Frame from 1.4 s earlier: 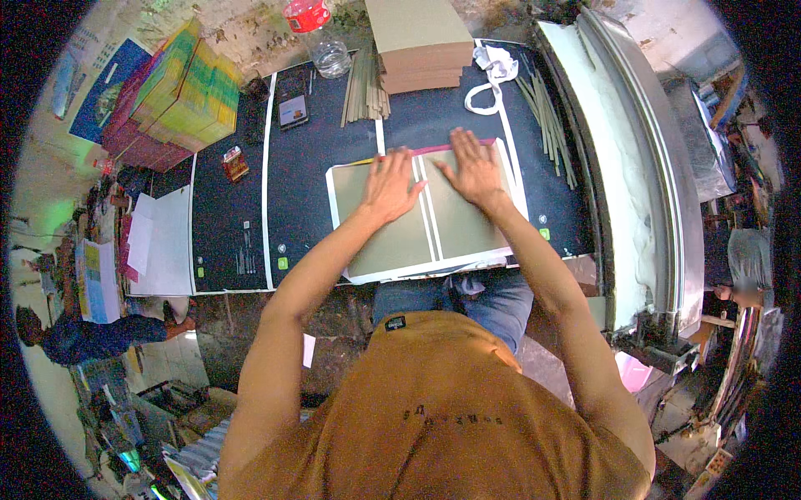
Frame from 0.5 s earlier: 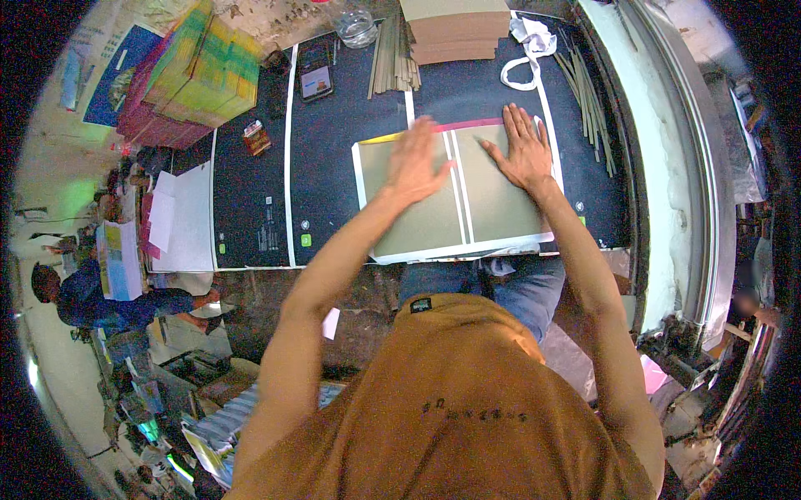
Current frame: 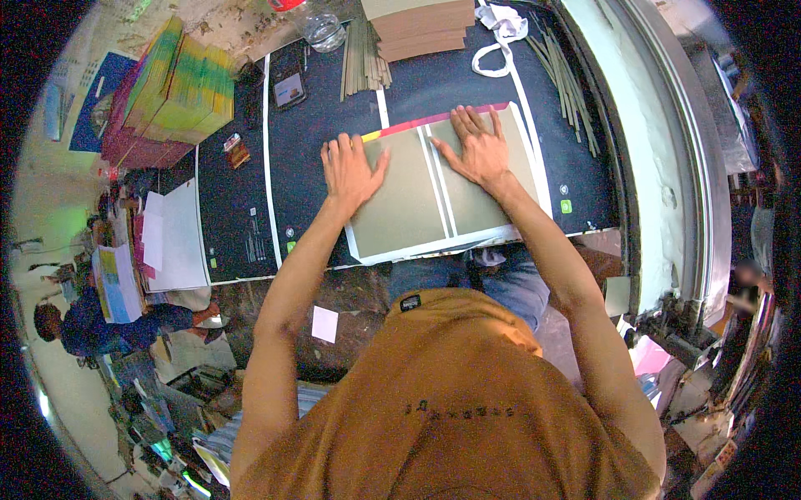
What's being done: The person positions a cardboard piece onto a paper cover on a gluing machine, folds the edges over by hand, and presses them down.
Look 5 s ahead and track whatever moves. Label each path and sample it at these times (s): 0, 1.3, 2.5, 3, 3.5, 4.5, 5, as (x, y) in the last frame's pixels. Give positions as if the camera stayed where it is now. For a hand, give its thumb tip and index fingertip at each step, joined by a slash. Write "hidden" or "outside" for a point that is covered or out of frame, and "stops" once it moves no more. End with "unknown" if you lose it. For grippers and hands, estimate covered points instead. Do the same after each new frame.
colorful hardcover case lined with two boards: (441, 181) (434, 171) (435, 169) (438, 167) (437, 164) (442, 209) (446, 190)
left hand: (385, 152)/(358, 133) (430, 233)/(424, 197) (459, 212)/(442, 166) (406, 197)/(400, 181) (461, 179)/(446, 146) (379, 208)/(342, 201) (339, 189)/(331, 189)
right hand: (440, 142)/(456, 109) (463, 228)/(469, 192) (486, 172)/(493, 143) (462, 183)/(485, 143) (462, 132)/(482, 92) (394, 144)/(412, 93) (410, 122)/(405, 93)

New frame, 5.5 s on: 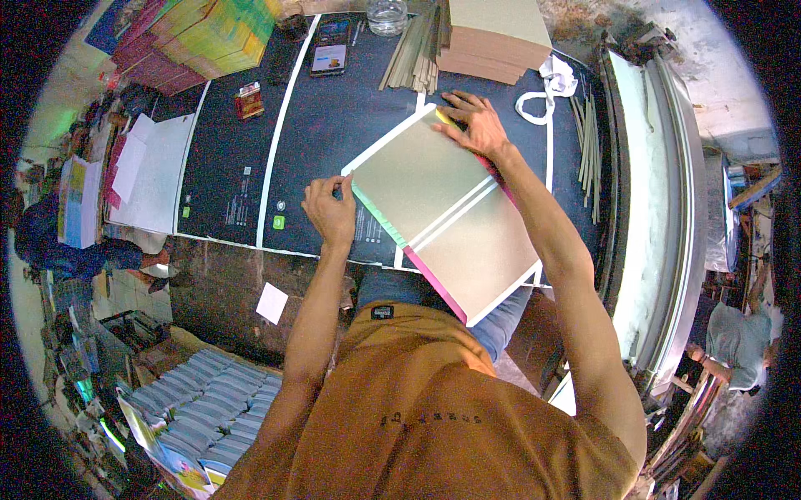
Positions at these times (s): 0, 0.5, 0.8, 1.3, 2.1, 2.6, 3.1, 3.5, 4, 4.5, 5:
colorful hardcover case lined with two boards: (451, 211) (457, 225) (456, 226) (457, 232) (453, 232) (450, 234) (476, 222) (455, 209) (474, 237) stops
left hand: (348, 177)/(341, 179) (333, 183)/(343, 184) (412, 157)/(385, 160) (438, 169)/(413, 150) (429, 168)/(411, 136) (401, 146)/(374, 135) (390, 133)/(378, 112) (417, 163)/(390, 155) (447, 168)/(416, 131) (460, 183)/(438, 142) (442, 136)/(434, 133)
right hand: (438, 128)/(442, 107) (430, 142)/(450, 115) (428, 148)/(443, 85) (432, 151)/(429, 127) (423, 164)/(421, 138) (439, 147)/(442, 128) (466, 245)/(518, 221) (458, 197)/(491, 174) (508, 178)/(552, 175) (509, 187)/(552, 181) (529, 188)/(544, 180)

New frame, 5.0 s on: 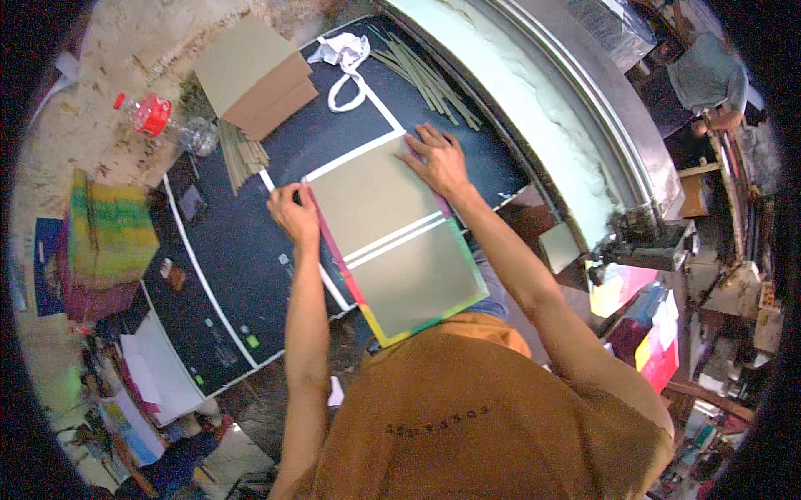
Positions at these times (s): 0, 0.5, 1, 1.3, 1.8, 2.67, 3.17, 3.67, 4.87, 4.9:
colorful hardcover case lined with two boards: (397, 239) (401, 237) (410, 241) (410, 242) (408, 245) (415, 244) (413, 242) (415, 241) (356, 216) (356, 216)
left hand: (308, 182)/(301, 185) (305, 183)/(302, 184) (294, 182)/(313, 193) (382, 170)/(350, 164) (387, 189)/(355, 166) (376, 185)/(354, 162) (349, 156)/(327, 163) (337, 141)/(325, 132) (319, 248)/(285, 238) (318, 248)/(285, 238)
right hand: (404, 157)/(412, 138) (395, 154)/(413, 135) (390, 159)/(410, 125) (388, 165)/(412, 101) (388, 169)/(393, 146) (394, 167)/(395, 142) (407, 156)/(417, 126) (512, 269)/(509, 266) (316, 218)/(323, 184) (312, 210)/(319, 176)

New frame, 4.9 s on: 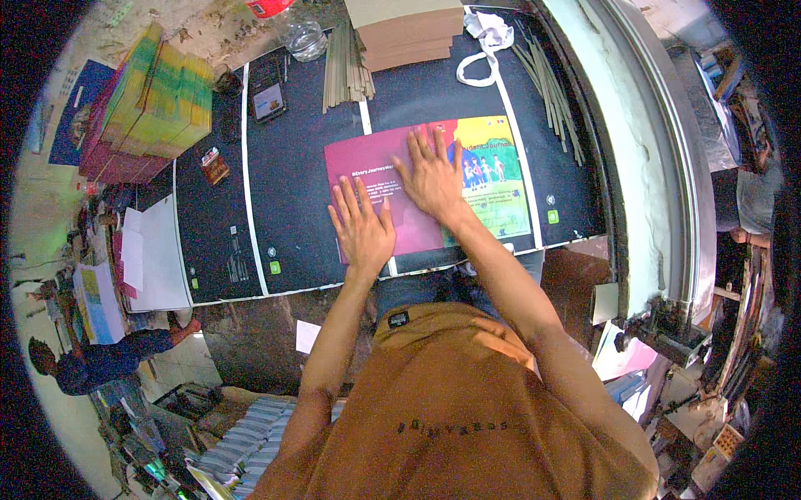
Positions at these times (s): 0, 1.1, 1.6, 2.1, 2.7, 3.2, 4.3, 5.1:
colorful hardcover case lined with two boards: (429, 187) (307, 205) (225, 234) stops
printed cover sheet with white back: hidden hidden hidden (630, 366) (721, 319) (696, 164) (692, 158) (580, 134)
left hand: (383, 203)/(354, 179) (228, 233)/(225, 233) (299, 156)/(301, 154) (452, 166)/(439, 181) (397, 155)/(402, 164) (189, 237)/(185, 226) (654, 154)/(644, 159) (516, 107)/(496, 123)
right hand: (395, 163)/(414, 134) (385, 205)/(389, 211) (504, 306)/(504, 301) (602, 348)/(615, 352) (729, 336)/(732, 330) (697, 174)/(700, 179) (678, 167)/(677, 141) (589, 21)/(584, 18)

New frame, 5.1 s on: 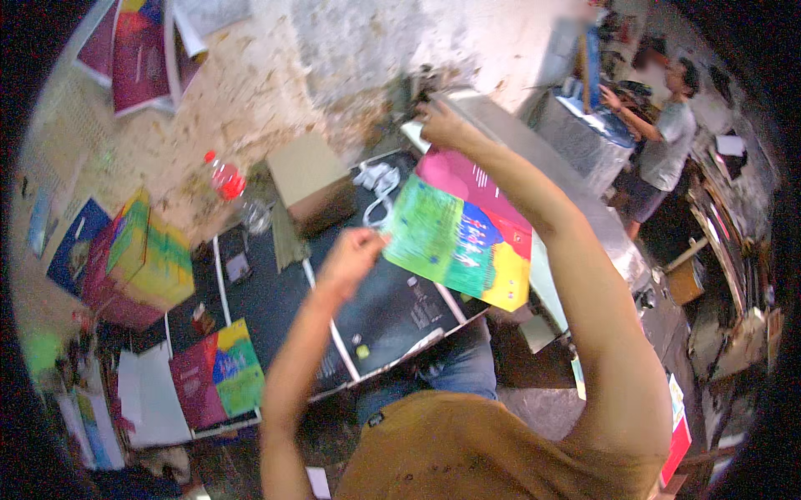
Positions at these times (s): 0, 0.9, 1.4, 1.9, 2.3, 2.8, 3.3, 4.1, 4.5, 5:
printed cover sheet with white back: (461, 227) (369, 297) stops
grey cardboard panel: hidden (305, 173) (327, 194) (338, 286) (336, 311) stops
left hand: (386, 233)/(379, 249) (310, 208)/(289, 186) (307, 195)/(301, 191) (316, 317)/(309, 307) (315, 331)/(307, 327) (315, 332)/(304, 328) (311, 333)/(301, 329) (307, 334)/(297, 331) (307, 329)/(289, 321) (350, 310)/(335, 293)
right hand: (435, 139)/(432, 138) (452, 325)/(440, 304) (442, 264)/(456, 217) (370, 294)/(378, 279) (364, 311)/(373, 296) (363, 311)/(371, 290) (361, 312)/(368, 291) (358, 313)/(366, 294) (360, 315)/(367, 292) (410, 323)/(410, 296)

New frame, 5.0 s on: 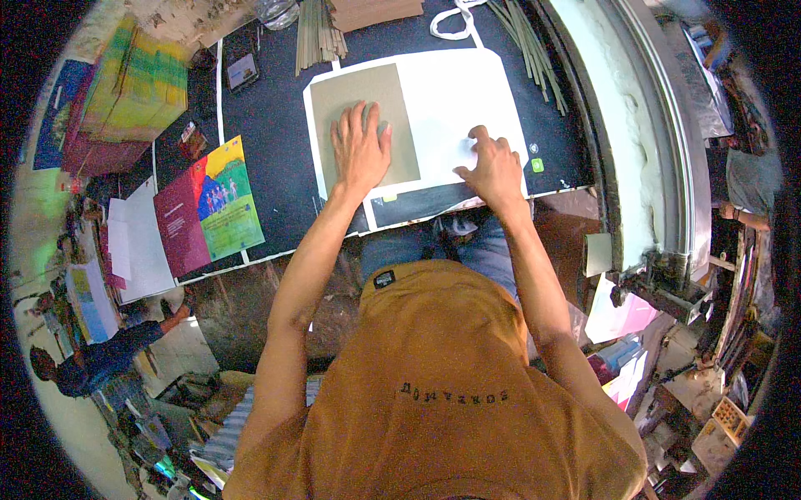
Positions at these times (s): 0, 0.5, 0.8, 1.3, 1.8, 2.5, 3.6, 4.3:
thin cardboard spine strip: hidden hidden hidden hidden hidden hidden (282, 48) (411, 136)
left hand: (389, 131)/(375, 106) (392, 128)/(377, 108) (275, 122)/(265, 117) (288, 198)/(274, 190) (288, 199)/(277, 191) (292, 195)/(280, 188) (270, 74)/(263, 74) (367, 65)/(371, 65)
right hand: (463, 169)/(475, 138) (463, 171)/(478, 139) (452, 167)/(455, 120) (388, 172)/(344, 97) (388, 171)/(343, 100) (388, 171)/(343, 98) (459, 155)/(490, 109) (436, 192)/(436, 203)

